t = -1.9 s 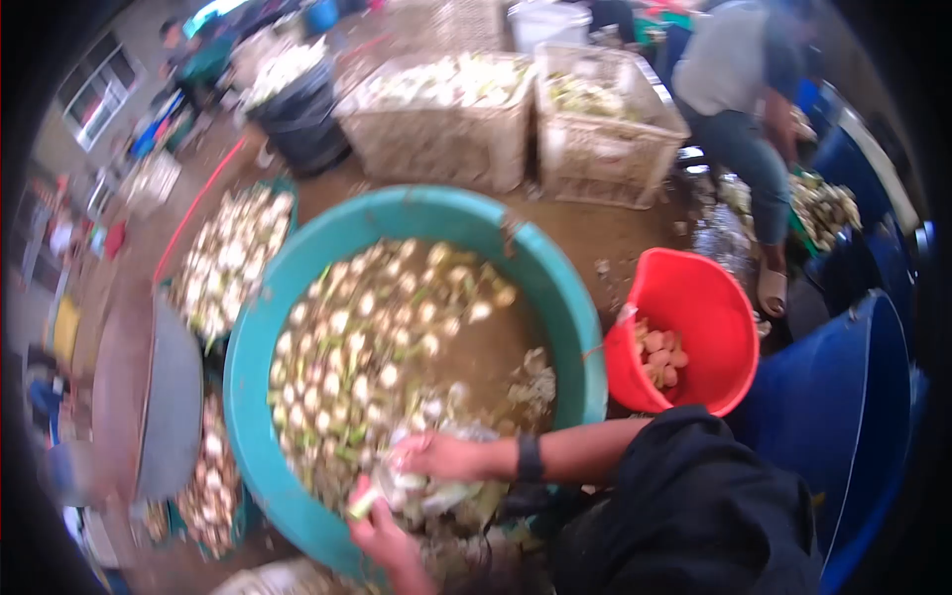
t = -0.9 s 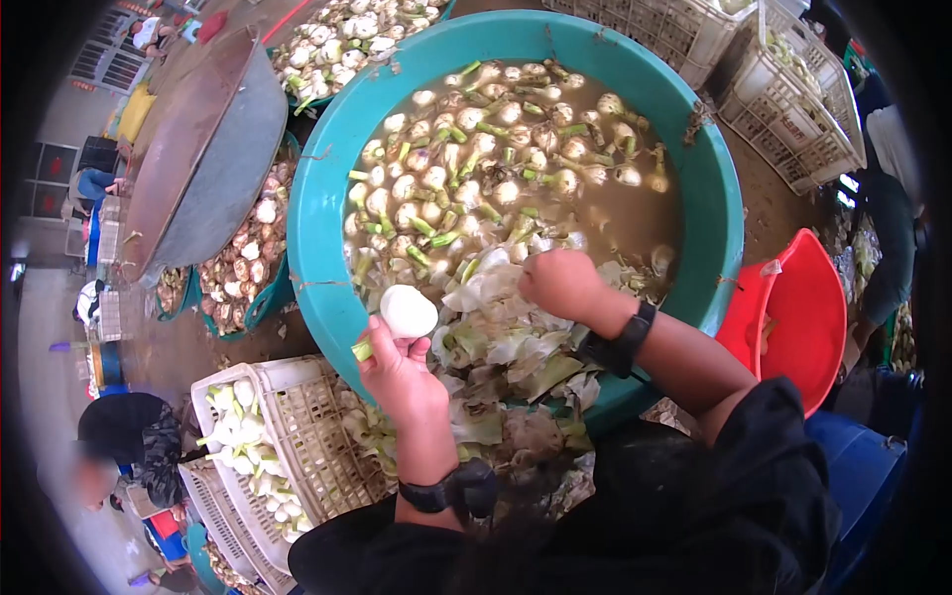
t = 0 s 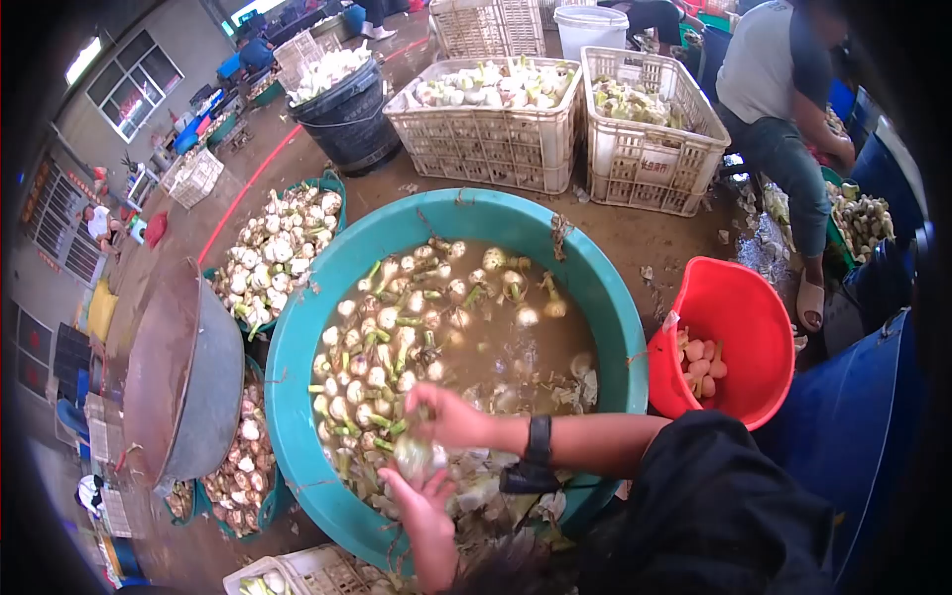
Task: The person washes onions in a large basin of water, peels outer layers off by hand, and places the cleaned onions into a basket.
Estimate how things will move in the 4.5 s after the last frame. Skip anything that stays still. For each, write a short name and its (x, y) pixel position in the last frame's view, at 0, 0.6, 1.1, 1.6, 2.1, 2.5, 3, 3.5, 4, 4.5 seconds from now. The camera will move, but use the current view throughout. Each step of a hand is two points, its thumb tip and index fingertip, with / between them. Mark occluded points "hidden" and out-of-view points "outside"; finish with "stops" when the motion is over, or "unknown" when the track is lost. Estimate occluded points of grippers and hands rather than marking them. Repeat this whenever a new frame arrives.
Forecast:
white onion with green stem: (415, 454) (417, 492) (434, 494) (387, 481) (401, 477) (417, 482) (414, 485) (442, 466) (723, 347) hidden
white onion with thin green stem: hidden (513, 346) (513, 346) (513, 346) (513, 346) (513, 346) (513, 346) (513, 346) (491, 359) (429, 482)
left hand: (386, 467)/(401, 456) (396, 485)/(404, 470) (449, 500)/(429, 475) (389, 488)/(381, 481) (412, 499)/(408, 489) (413, 495)/(409, 492) (393, 488)/(390, 488) (390, 485)/(406, 487) (436, 466)/(417, 454) (408, 479)/(418, 479)
right hand: (414, 424)/(410, 409) (429, 480)/(445, 487) (437, 477)/(443, 480) (438, 411)/(446, 418) (421, 466)/(429, 460) (441, 463)/(447, 457) (421, 470)/(420, 467) (424, 443)/(422, 460) (492, 368)/(494, 363) (456, 489)/(460, 483)

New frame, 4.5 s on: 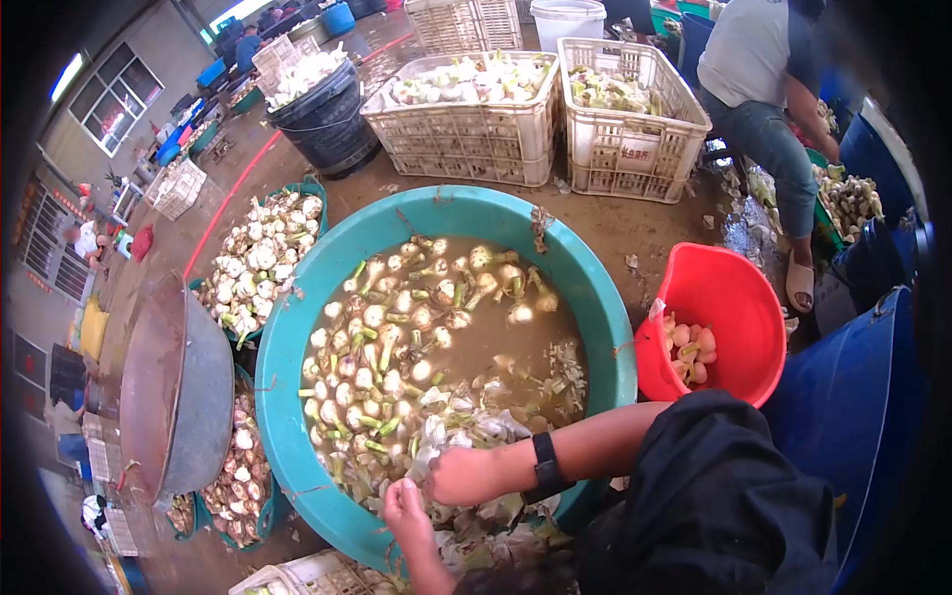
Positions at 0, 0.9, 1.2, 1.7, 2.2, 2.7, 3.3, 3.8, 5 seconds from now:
white onion with thin green stem: (419, 482) (385, 476) (367, 498) (377, 494) (470, 411) (706, 304) hidden hidden hidden
white onion with green stem: hidden hidden hidden hidden hidden (429, 400) (415, 496) (431, 483) (397, 512)
left hand: (400, 481)/(410, 480) (379, 479)/(381, 470) (356, 500)/(368, 494) (362, 489)/(373, 492) (376, 480)/(379, 465) (408, 454)/(396, 445) (398, 478)/(404, 465) (441, 490)/(414, 465) (344, 507)/(373, 499)
right hand: (448, 488)/(452, 481) (413, 450)/(404, 458) (420, 457)/(401, 443) (436, 480)/(428, 478) (448, 345)/(415, 409) (432, 414)/(433, 401) (434, 492)/(443, 486) (427, 467)/(439, 471) (398, 489)/(412, 509)

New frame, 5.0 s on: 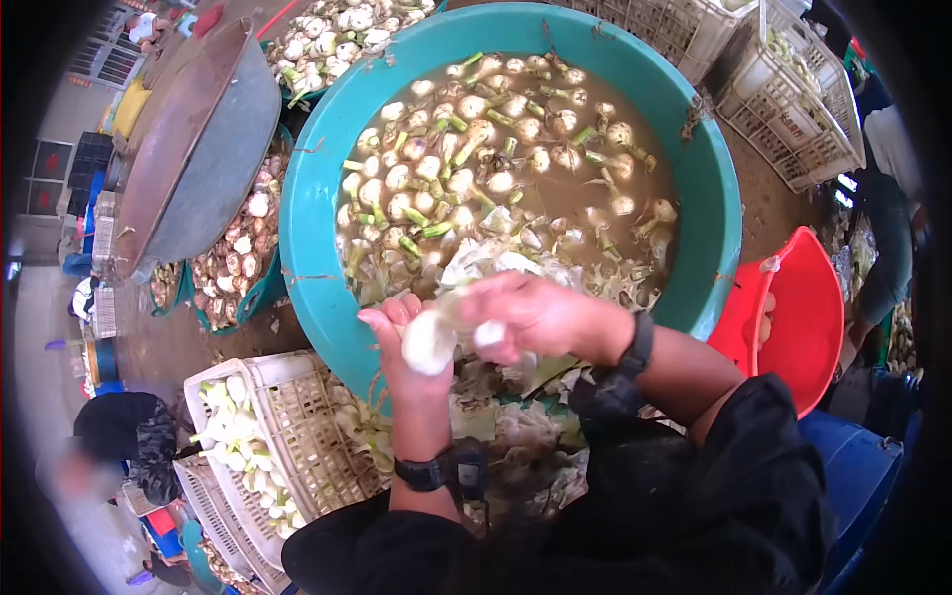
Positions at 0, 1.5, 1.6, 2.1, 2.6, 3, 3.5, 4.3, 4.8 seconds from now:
white onion with green stem: hidden (459, 318) (455, 320) (471, 330) (412, 311) (406, 334) hidden hidden hidden
white onion with pale green stem: hidden hidden hidden hidden (600, 195) (600, 195) (564, 207) (450, 324) (440, 310)
left hand: (359, 311)/(401, 313) (452, 292)/(450, 292) (445, 292)/(450, 292) (472, 333)/(458, 297) (379, 313)/(398, 304) (381, 332)/(397, 326) (342, 334)/(353, 316) (441, 300)/(449, 282) (435, 312)/(433, 298)
right hand: (452, 311)/(452, 343) (474, 341)/(484, 338) (471, 326)/(484, 325) (471, 296)/(471, 307) (533, 240)/(508, 241) (451, 339)/(464, 320) (558, 185)/(572, 168) (474, 313)/(487, 320) (480, 277)/(460, 282)

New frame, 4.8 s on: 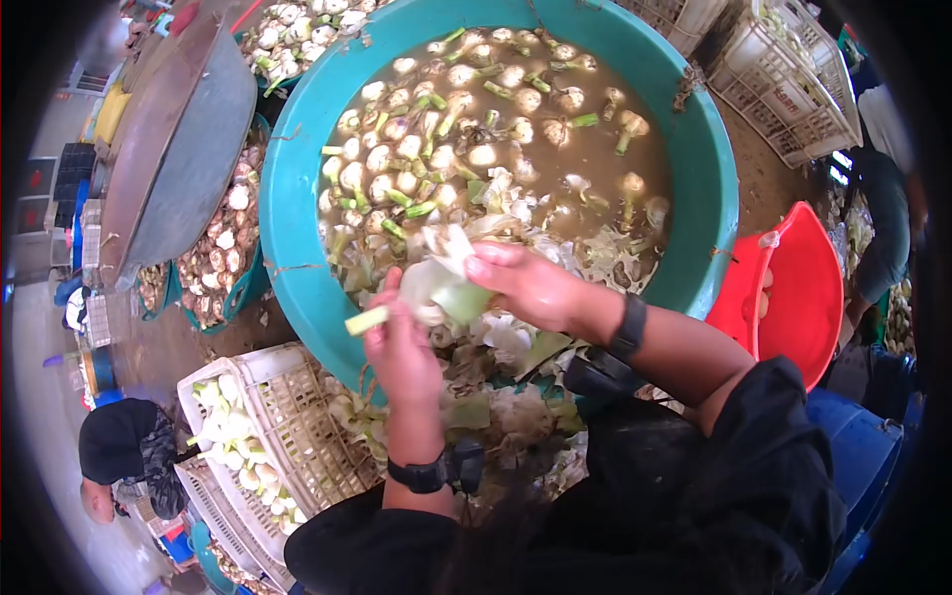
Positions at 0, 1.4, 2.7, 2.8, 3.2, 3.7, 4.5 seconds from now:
white onion with long green stem: (632, 187) (435, 268) (457, 283) (457, 275) (433, 275) (409, 284) hidden
left hand: (420, 298)/(417, 284) (410, 232)/(438, 236) (464, 304)/(467, 261) (455, 300)/(470, 267) (423, 293)/(413, 281) (381, 300)/(387, 294) (394, 268)/(398, 258)
right hand: (465, 259)/(444, 265) (465, 275)/(475, 277) (474, 267)/(479, 276) (472, 267)/(476, 275) (485, 253)/(495, 237) (493, 265)/(508, 266) (590, 136)/(585, 133)

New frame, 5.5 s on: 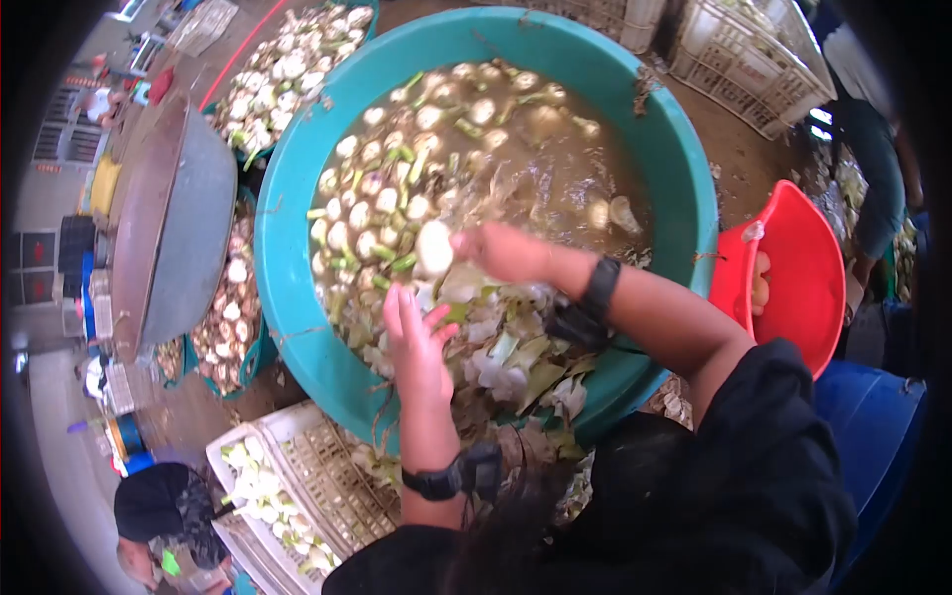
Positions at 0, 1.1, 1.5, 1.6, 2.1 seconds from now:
large white onion with green stem: (434, 248) (401, 347) (376, 383) (388, 382) (337, 433)
left hand: (401, 293)/(404, 284) (384, 354)/(380, 334) (362, 371)/(376, 366) (364, 371)/(382, 364) (315, 435)/(327, 432)
right hand: (458, 238)/(467, 250) (432, 343)/(424, 347) (467, 282)/(459, 282) (431, 367)/(432, 338) (494, 317)/(498, 307)

